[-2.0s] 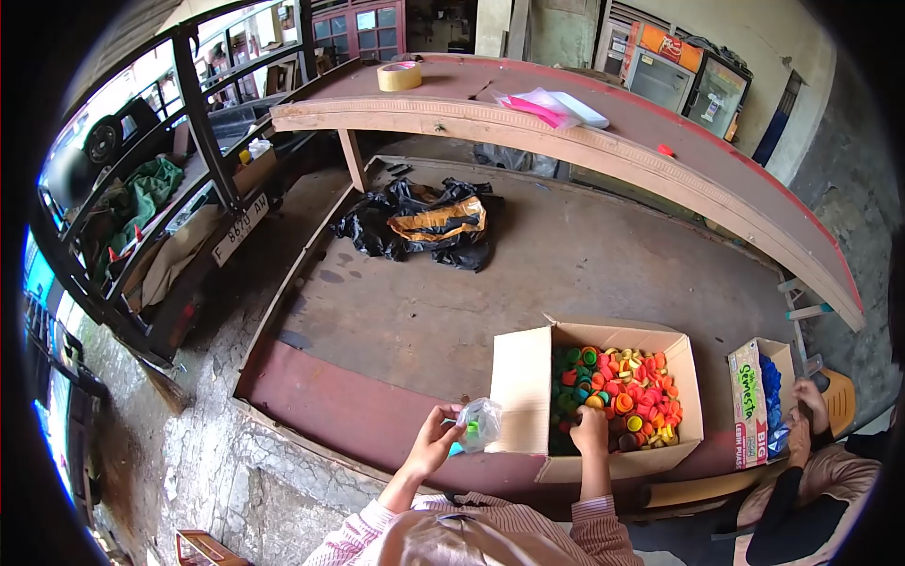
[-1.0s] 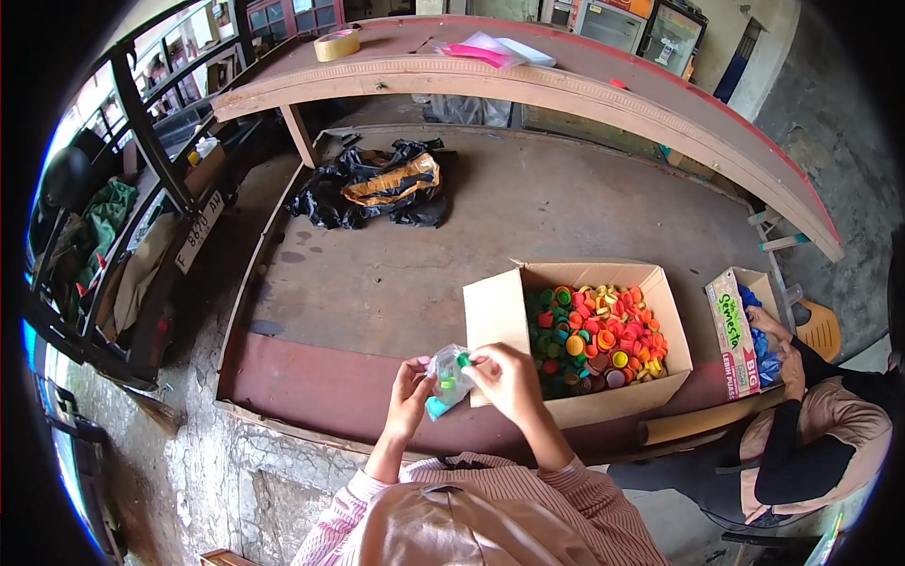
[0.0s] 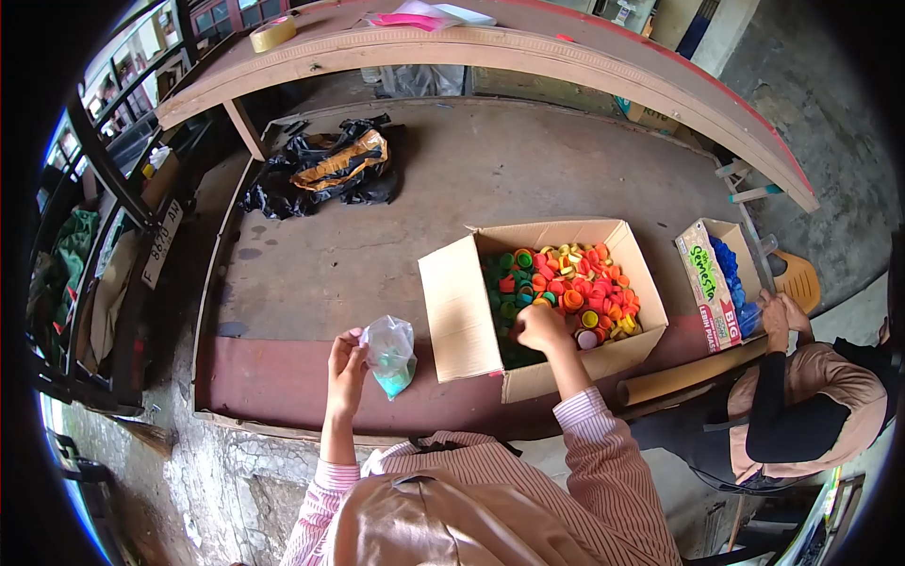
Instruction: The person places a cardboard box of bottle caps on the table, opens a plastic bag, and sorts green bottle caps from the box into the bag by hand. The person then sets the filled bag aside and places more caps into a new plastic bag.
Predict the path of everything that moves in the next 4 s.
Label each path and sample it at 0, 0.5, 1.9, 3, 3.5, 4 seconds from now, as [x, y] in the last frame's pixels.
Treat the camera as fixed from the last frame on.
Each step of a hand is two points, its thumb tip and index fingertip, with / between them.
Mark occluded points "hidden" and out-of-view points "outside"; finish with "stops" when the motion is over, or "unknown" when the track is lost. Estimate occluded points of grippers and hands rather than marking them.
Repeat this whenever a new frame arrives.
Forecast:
clear plastic bag: [390, 355] [416, 354] [408, 354] [409, 351] stops
left hand: [362, 344]/[361, 331] [392, 350]/[391, 335] stops
right hand: [526, 332]/[523, 328] [527, 343]/[530, 338] [414, 344]/[417, 341] [524, 335]/[527, 334] [448, 329]/[447, 323] [509, 316]/[517, 314]

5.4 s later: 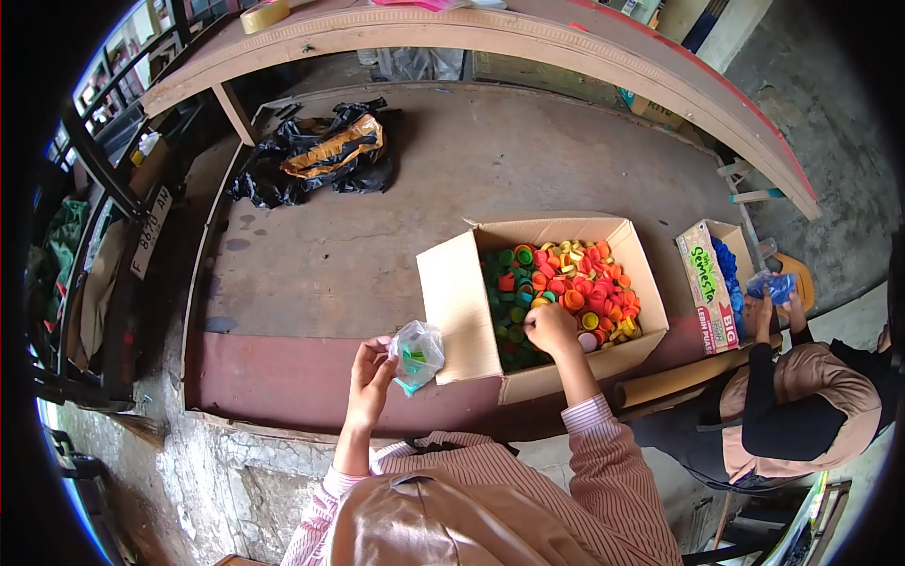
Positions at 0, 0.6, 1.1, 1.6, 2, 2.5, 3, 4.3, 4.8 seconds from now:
clear plastic bag: [416, 355] [416, 356] [406, 356] [386, 360] [411, 356] [395, 331] [393, 318] [355, 256] [358, 256]
left hand: [392, 358]/[390, 340] [390, 359]/[387, 341] [382, 355]/[375, 333] [404, 387]/[356, 327] [401, 370]/[394, 338] [388, 353]/[381, 326] [398, 352]/[368, 294] [348, 255]/[341, 246] [362, 223]/[336, 215]
right hand: [528, 324]/[530, 325] [503, 315]/[495, 317] [424, 338]/[426, 324] [390, 346]/[389, 325] [422, 314]/[435, 273] [383, 264]/[385, 234] [372, 263]/[385, 247] [479, 191]/[482, 183] [568, 283]/[570, 278]

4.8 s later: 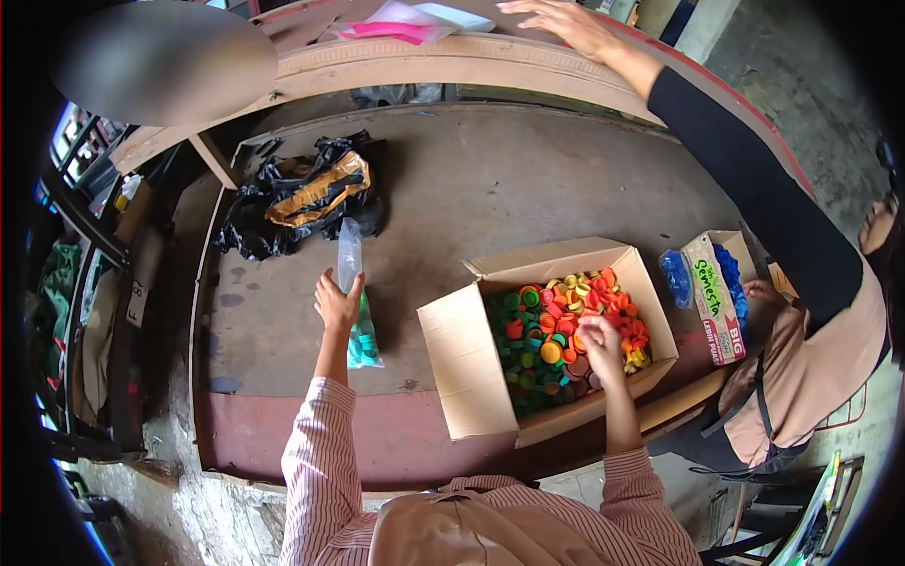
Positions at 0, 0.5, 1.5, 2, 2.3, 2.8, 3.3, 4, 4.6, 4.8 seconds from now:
clear plastic bag: hidden hidden hidden [439, 7] [429, 8] outside hidden [410, 435] [382, 501] [414, 501]
left hand: [358, 278]/[329, 270] [341, 277]/[330, 268] [263, 405]/[234, 403] [262, 452]/[237, 446] [262, 449]/[236, 446] [268, 445]/[245, 441] [280, 438]/[258, 431] [360, 474]/[379, 438] [375, 502]/[356, 476] [425, 484]/[404, 467]
right hand: [577, 328]/[580, 323] [572, 341]/[578, 332] [532, 310]/[539, 309] [482, 12]/outside [465, 18]/[456, 6] outside unknown

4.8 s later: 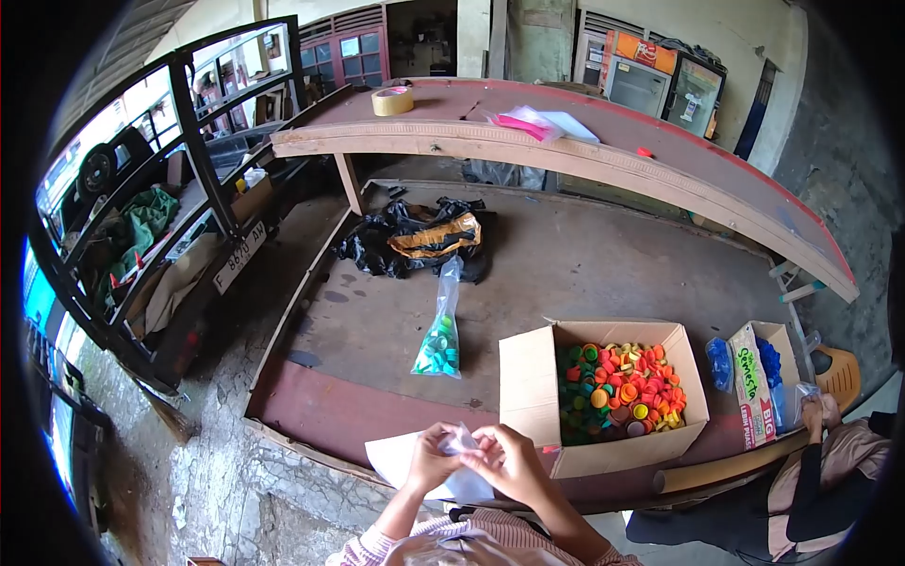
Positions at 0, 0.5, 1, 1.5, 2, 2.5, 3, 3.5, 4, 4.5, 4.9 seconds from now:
clear plastic bag: [461, 464] [471, 466] [481, 445] [491, 445] [486, 450] [492, 437] [497, 419] [493, 417] [506, 453] stops
left hand: [476, 453]/[463, 434] [462, 438]/[467, 438] [454, 422]/[464, 425] [467, 432]/[487, 432] [458, 429]/[485, 433] [488, 444]/[481, 417] [477, 435]/[475, 417] [485, 444]/[479, 426] [505, 478]/[514, 415] [508, 473]/[526, 429] [515, 463]/[531, 438]
right hand: [472, 451]/[481, 436] [496, 442]/[491, 427] [502, 432]/[499, 414] [512, 426]/[509, 410] [513, 425]/[494, 413] [505, 427]/[496, 405] [535, 421]/[535, 412] [508, 446]/[509, 439] [500, 455]/[505, 434] [517, 460]/[521, 457] [522, 462]/[519, 450]

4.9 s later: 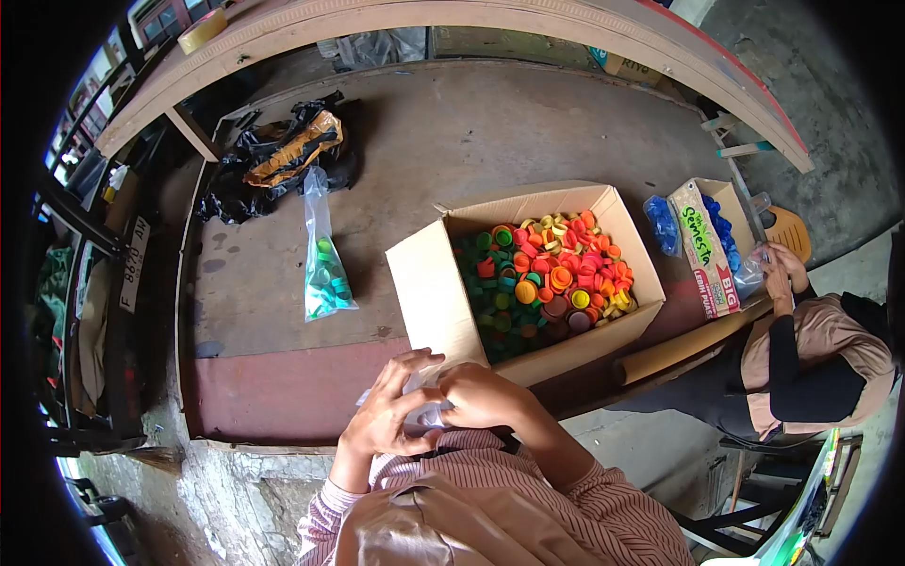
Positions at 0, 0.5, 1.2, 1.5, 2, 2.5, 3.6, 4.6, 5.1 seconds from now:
clear plastic bag: [424, 402] [436, 399] [432, 364] [435, 371] [435, 376] [435, 378] hidden hidden [429, 381]
teal bottle cap: hidden hidden [506, 281] [526, 285] hidden hidden hidden hidden hidden
green bottle cap: hidden hidden hidden hidden hidden hidden hidden [485, 303] [423, 382]
left hand: [434, 426]/[441, 393] [408, 393]/[418, 383] [410, 377]/[408, 370] [421, 379]/[420, 372] [422, 391]/[421, 384] [422, 395]/[421, 389] unknown
right hand: [446, 412]/[438, 397] [441, 392]/[431, 383] [512, 290]/[516, 284] [527, 284]/[526, 284] [488, 328]/[488, 317] [514, 305]/[505, 282] [451, 371]/[453, 354] [495, 301]/[490, 294] [435, 377]/[435, 357]

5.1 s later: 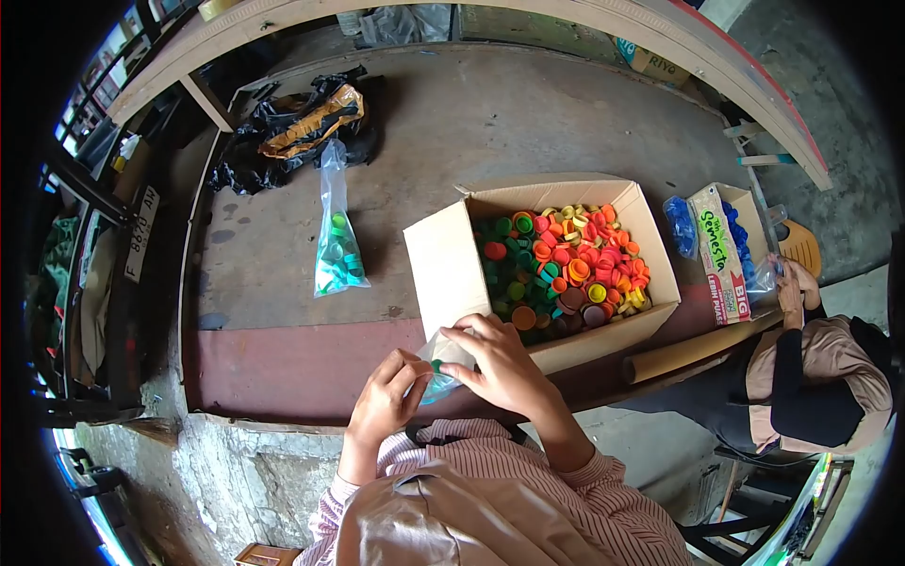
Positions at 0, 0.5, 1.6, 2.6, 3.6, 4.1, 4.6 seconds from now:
right hand: [450, 362]/[452, 342] [549, 277]/[554, 268] [538, 290]/[532, 285] [467, 340]/[450, 333] [536, 287]/[525, 291] [463, 356]/[457, 343] [563, 308]/[560, 295]

